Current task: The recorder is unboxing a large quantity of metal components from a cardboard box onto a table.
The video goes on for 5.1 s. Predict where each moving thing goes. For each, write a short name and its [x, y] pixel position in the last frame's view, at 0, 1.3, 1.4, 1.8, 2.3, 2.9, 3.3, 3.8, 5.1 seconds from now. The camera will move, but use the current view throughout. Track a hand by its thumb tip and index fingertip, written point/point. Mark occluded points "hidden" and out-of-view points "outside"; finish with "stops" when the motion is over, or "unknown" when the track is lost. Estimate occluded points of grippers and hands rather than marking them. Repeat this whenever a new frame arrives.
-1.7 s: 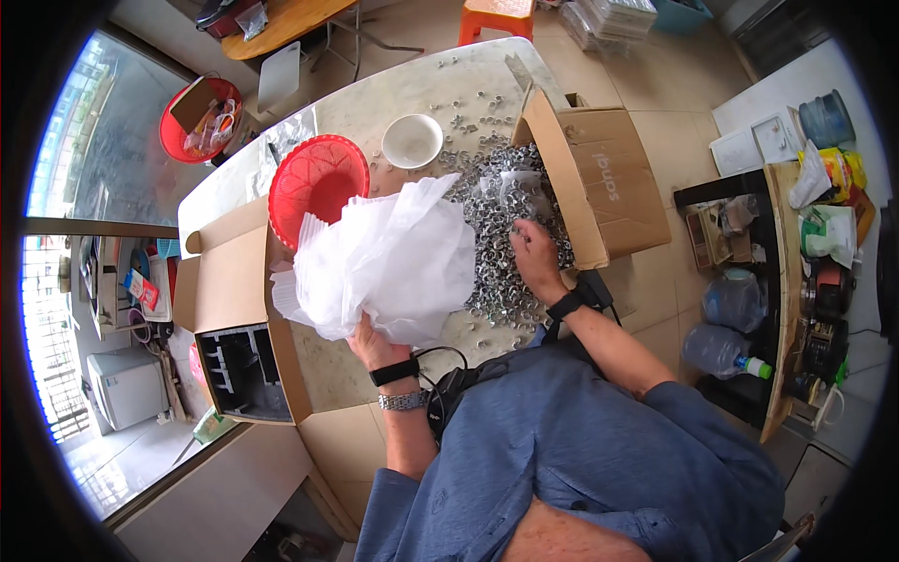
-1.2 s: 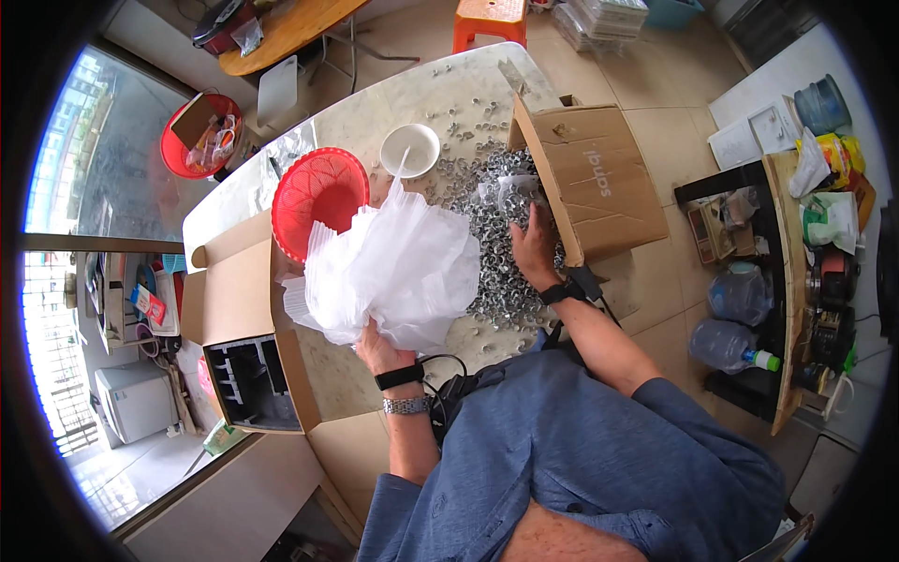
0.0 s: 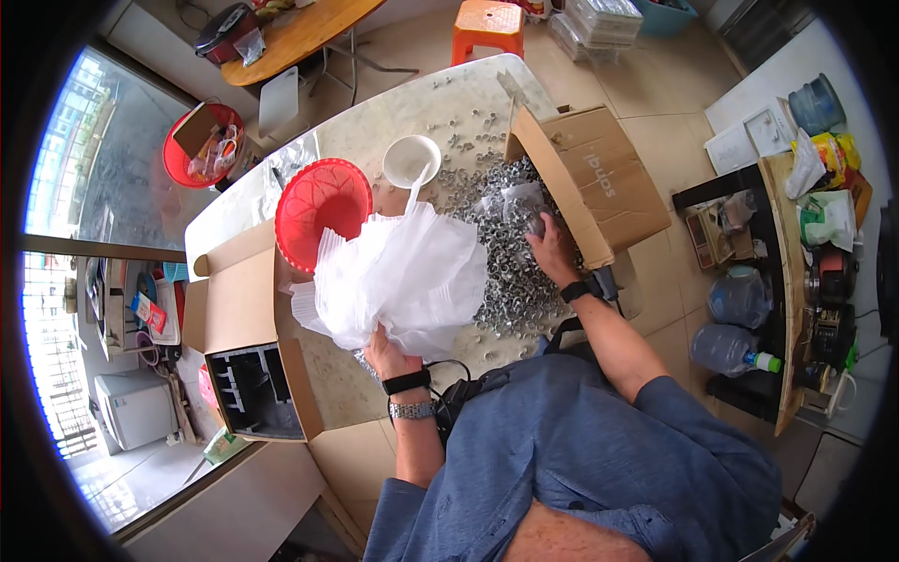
single white wrapping sheet: [517, 205] [515, 217] [514, 218] [506, 229] [516, 229] [498, 245] [509, 246] [506, 242] [508, 202]
left hand: [375, 316]/[376, 304] [376, 310]/[376, 298] [376, 310]/[376, 298] [376, 313]/[375, 302] [375, 315]/[375, 303] [382, 317]/[378, 305] [385, 319]/[377, 306] [380, 316]/[378, 304] [401, 310]/[381, 301]
right hand: [528, 238]/[538, 222] [514, 247]/[529, 225] [514, 245]/[528, 225] [511, 246]/[510, 247] [527, 230]/[522, 231] [500, 265]/[505, 263] [507, 263]/[512, 255] [512, 252]/[516, 241] [515, 233]/[518, 206]

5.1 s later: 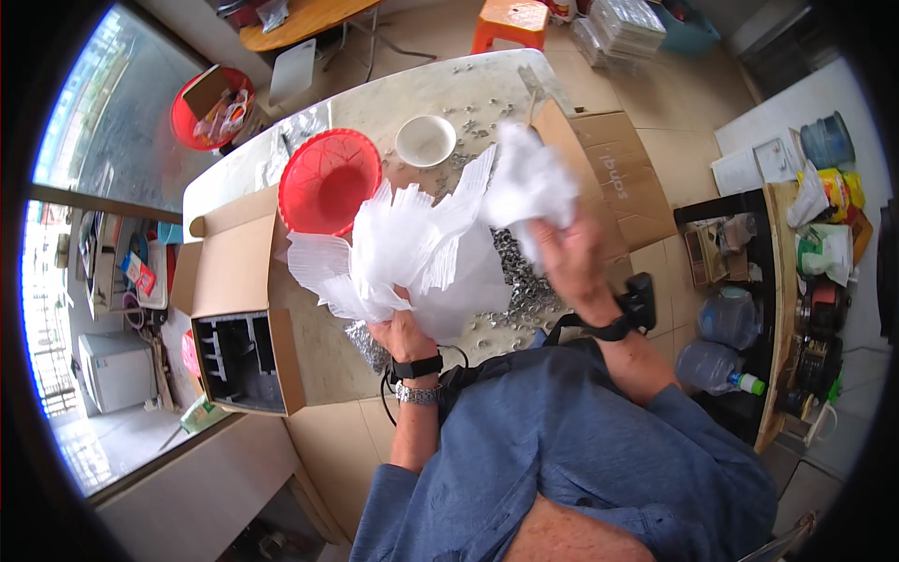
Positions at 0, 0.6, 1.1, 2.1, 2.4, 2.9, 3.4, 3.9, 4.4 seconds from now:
bundle of white wrapping sheets: [407, 256] [425, 253] [415, 260] [426, 267] [430, 269] [428, 279] [432, 275] [438, 275] [444, 280]
single white wrapping sheet: [528, 185] [476, 260] hidden hidden hidden hidden hidden hidden hidden
left hand: [401, 287]/[381, 277] [412, 285]/[403, 271] [400, 297]/[405, 279] [409, 292]/[422, 274] [409, 296]/[422, 280] [407, 305]/[420, 292] [411, 301]/[423, 286] [419, 302]/[426, 287] [420, 302]/[419, 287]
right hand: [531, 217]/[536, 192] [454, 332]/[445, 308] [505, 247]/[529, 210] [504, 280]/[493, 266] [489, 249]/[488, 247] [466, 281]/[462, 270] [478, 276]/[475, 267] [500, 267]/[494, 259] [501, 269]/[499, 261]

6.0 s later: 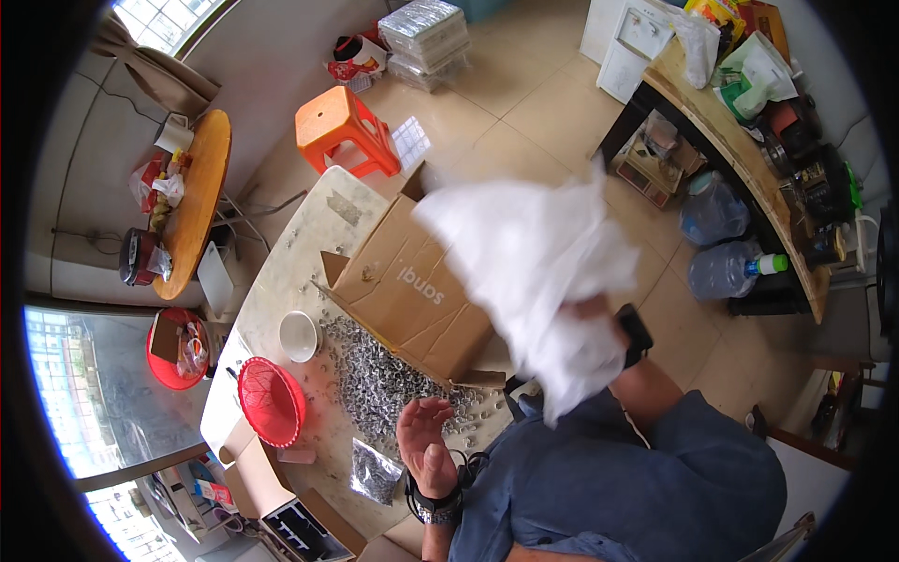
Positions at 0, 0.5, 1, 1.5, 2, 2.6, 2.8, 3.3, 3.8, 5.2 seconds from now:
bundle of white wrapping sheets: [541, 274] [528, 193] [477, 202] [467, 209] [458, 213] [470, 226] [470, 226] hidden hidden hidden
left hand: [435, 452]/[411, 401] [440, 442]/[420, 419] [441, 475]/[422, 461] [450, 474]/[436, 466] [454, 473]/[439, 467] [452, 460]/[441, 453] [451, 457]/[444, 451] [458, 474]/[450, 469] [471, 498]/[457, 491] [506, 520]/[505, 514]
right hand: [567, 290]/[539, 285] [540, 192]/[532, 182] [478, 208]/[482, 193] [470, 219]/[478, 204] [470, 221]/[481, 206] [557, 273]/[556, 266] [618, 357]/[609, 352] [703, 413]/[695, 410] [704, 371]/[699, 366] [591, 346]/[589, 342]

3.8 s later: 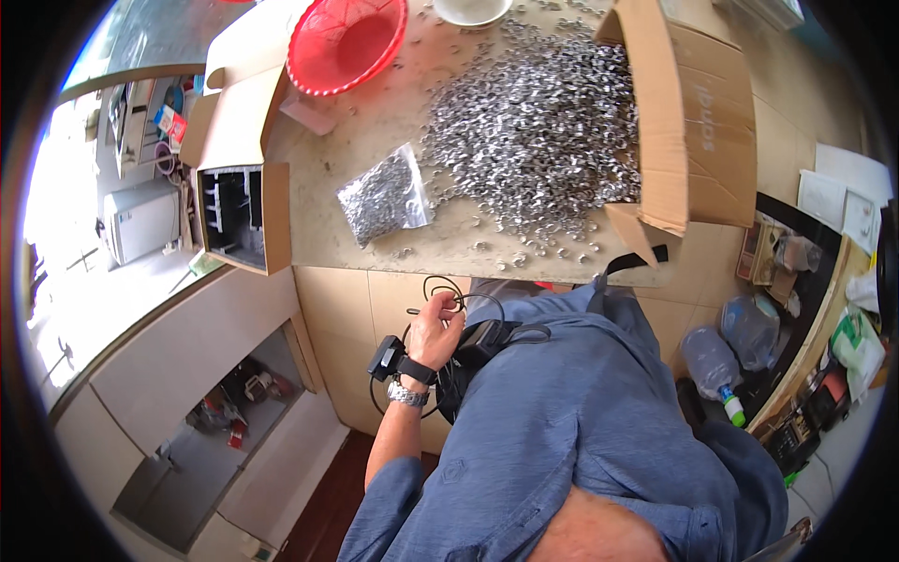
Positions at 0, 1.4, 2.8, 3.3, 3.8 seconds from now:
left hand: [459, 316]/[449, 295] [454, 361]/[453, 351] [417, 268]/[404, 246] [460, 247]/[456, 226] [444, 264]/[443, 251]
right hand: [670, 410]/[668, 401] [639, 290]/[638, 286] [505, 282]/[503, 271] [481, 241]/[475, 222] [470, 245]/[467, 226]

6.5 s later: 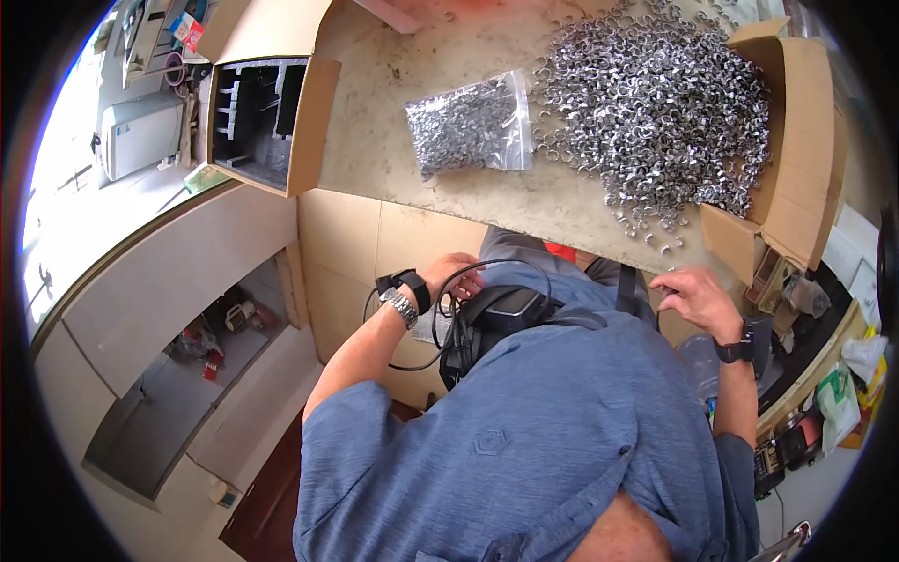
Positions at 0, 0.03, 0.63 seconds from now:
left hand: [475, 265]/[481, 268] [475, 267]/[481, 270] [474, 295]/[476, 291]
right hand: [662, 309]/[657, 288] [662, 307]/[657, 286] [634, 299]/[629, 261]

